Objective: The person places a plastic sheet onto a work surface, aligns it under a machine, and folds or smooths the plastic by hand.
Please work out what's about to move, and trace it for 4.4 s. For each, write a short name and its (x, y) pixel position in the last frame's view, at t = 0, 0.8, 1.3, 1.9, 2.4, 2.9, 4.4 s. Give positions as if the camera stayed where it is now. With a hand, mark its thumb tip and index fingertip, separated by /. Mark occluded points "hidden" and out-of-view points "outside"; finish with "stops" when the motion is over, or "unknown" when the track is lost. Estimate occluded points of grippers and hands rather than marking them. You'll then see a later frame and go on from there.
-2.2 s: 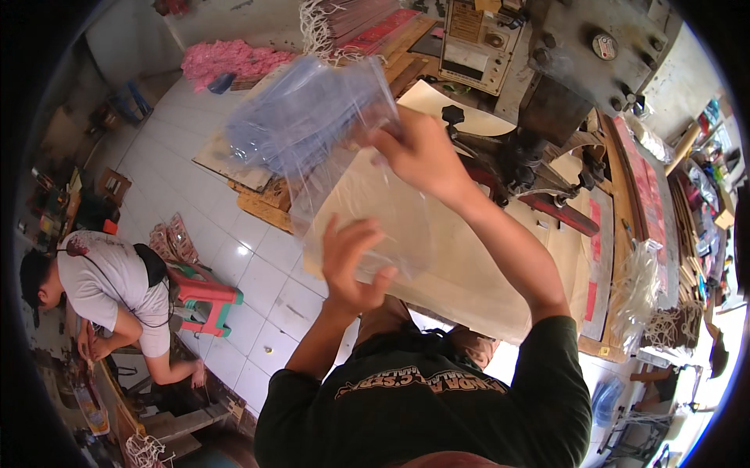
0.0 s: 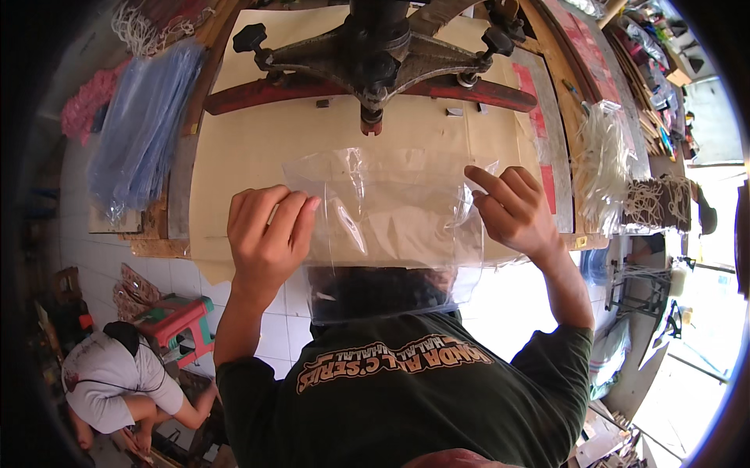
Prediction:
left hand: (312, 199)/(302, 193) (326, 174)/(325, 166) (343, 177)/(330, 171) (328, 172)/(321, 171) (325, 176)/(318, 174) (328, 183)/(322, 178) (338, 239)/(338, 186)
right hand: (487, 198)/(492, 201) (474, 162)/(476, 164) (477, 171)/(483, 170) (479, 181)/(482, 174) (477, 185)/(480, 186) (472, 193)/(480, 179) (474, 240)/(460, 198)

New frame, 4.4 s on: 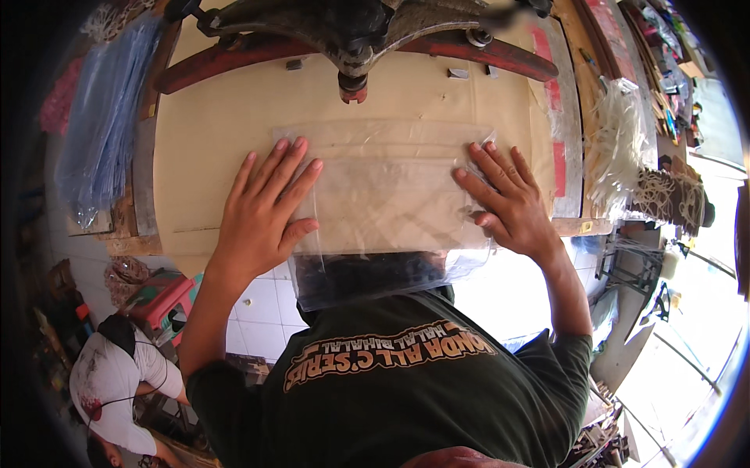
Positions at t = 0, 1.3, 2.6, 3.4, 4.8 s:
left hand: (318, 222)/(316, 162) (304, 157)/(304, 149) (285, 158)/(308, 145) (291, 194)/(295, 155) (293, 159)/(297, 149)
right hand: (475, 227)/(460, 172) (484, 160)/(480, 147) (491, 173)/(473, 153) (477, 208)/(470, 153) (488, 164)/(474, 159)

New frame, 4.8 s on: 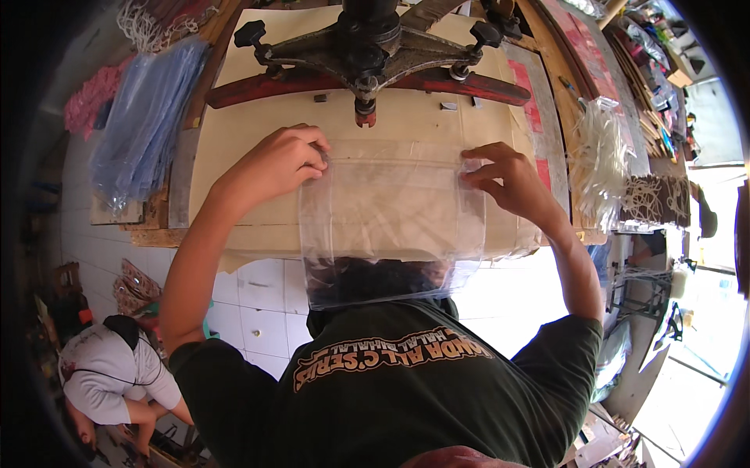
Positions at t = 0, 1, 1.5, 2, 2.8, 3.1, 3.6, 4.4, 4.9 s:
clear plastic bag: (391, 222) (396, 223) (370, 214) (374, 224) (396, 223) (403, 219) (403, 212) stops
left hand: (315, 175)/(319, 168) (313, 171)/(318, 147) (281, 167)/(291, 140) (285, 173)/(294, 150) (302, 194)/(308, 175) (313, 188)/(318, 169) (318, 192)/(320, 177) (410, 198)/(421, 148) (473, 199)/(488, 173)
right hand: (478, 183)/(465, 178) (475, 167)/(471, 140) (479, 155)/(480, 144) (464, 181)/(467, 135) (492, 170)/(492, 191) (500, 167)/(488, 174) (486, 173)/(479, 177) (490, 186)/(488, 179) (497, 198)/(516, 202)

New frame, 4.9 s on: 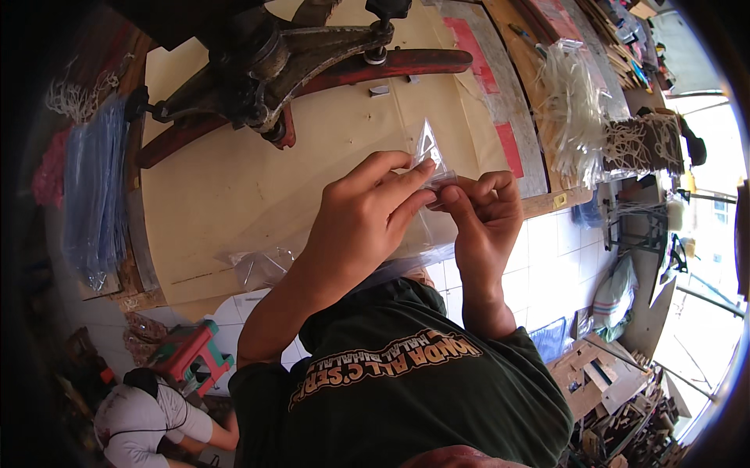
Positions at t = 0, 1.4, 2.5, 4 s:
left hand: (422, 199)/(432, 166) (415, 210)/(427, 167) (410, 193)/(411, 153) (408, 193)/(360, 112)
right hand: (451, 191)/(475, 190) (445, 199)/(420, 186) (421, 178)/(441, 156) (407, 180)/(399, 165)

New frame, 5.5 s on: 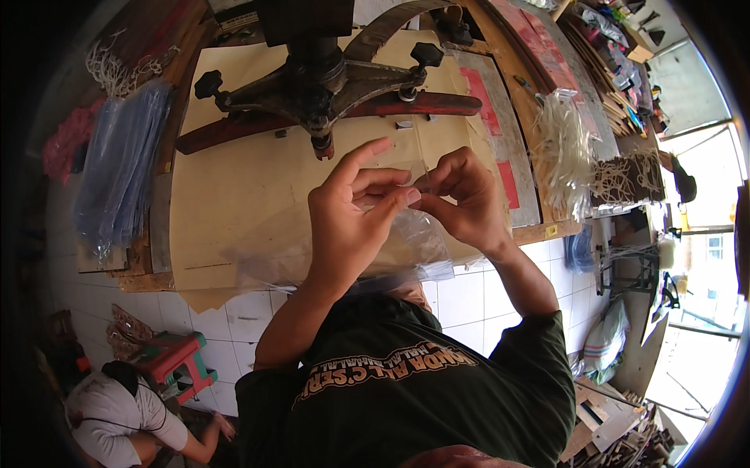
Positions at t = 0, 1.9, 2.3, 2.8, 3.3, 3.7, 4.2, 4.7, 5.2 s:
left hand: (412, 191)/(387, 141) (269, 195)/(259, 186) (299, 209)/(309, 189) (322, 203)/(315, 196) (318, 202)/(313, 198) (306, 227)/(312, 201) (314, 254)/(305, 210) (282, 214)/(293, 198) (284, 213)/(283, 182)
right hand: (412, 200)/(428, 177) (440, 171)/(441, 151) (426, 183)/(414, 169) (399, 196)/(409, 183) (405, 189)/(411, 183) (413, 227)/(414, 185) (421, 225)/(419, 189) (429, 185)/(421, 180) (426, 186)/(425, 164)

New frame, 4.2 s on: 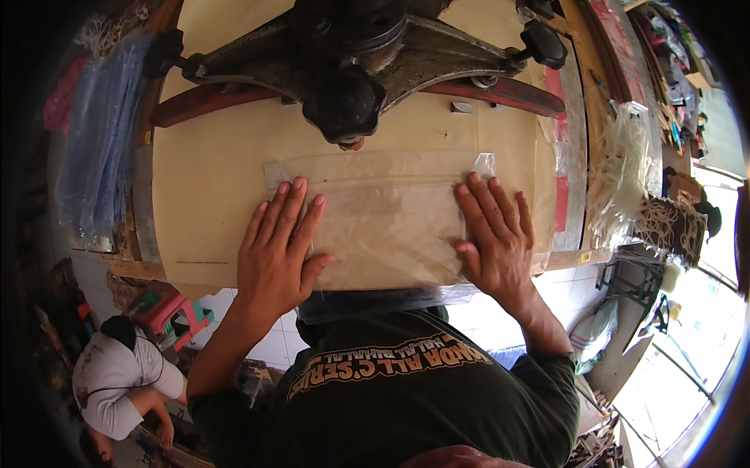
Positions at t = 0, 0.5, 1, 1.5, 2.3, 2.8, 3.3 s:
clear plastic bag: (384, 232) (386, 239) (384, 243) (366, 414) (378, 254) (382, 250) (377, 239)
left hand: (326, 252)/(317, 197) (288, 200)/(302, 181) (291, 197)/(291, 155) (102, 420)/(59, 371) (314, 335)/(274, 300) (311, 323)/(313, 317) (290, 315)/(294, 309)
right hand: (459, 238)/(463, 188) (478, 188)/(469, 180) (472, 183)/(476, 155) (666, 317)/(678, 287) (466, 315)/(472, 292) (465, 313)/(463, 305) (480, 298)/(480, 286)

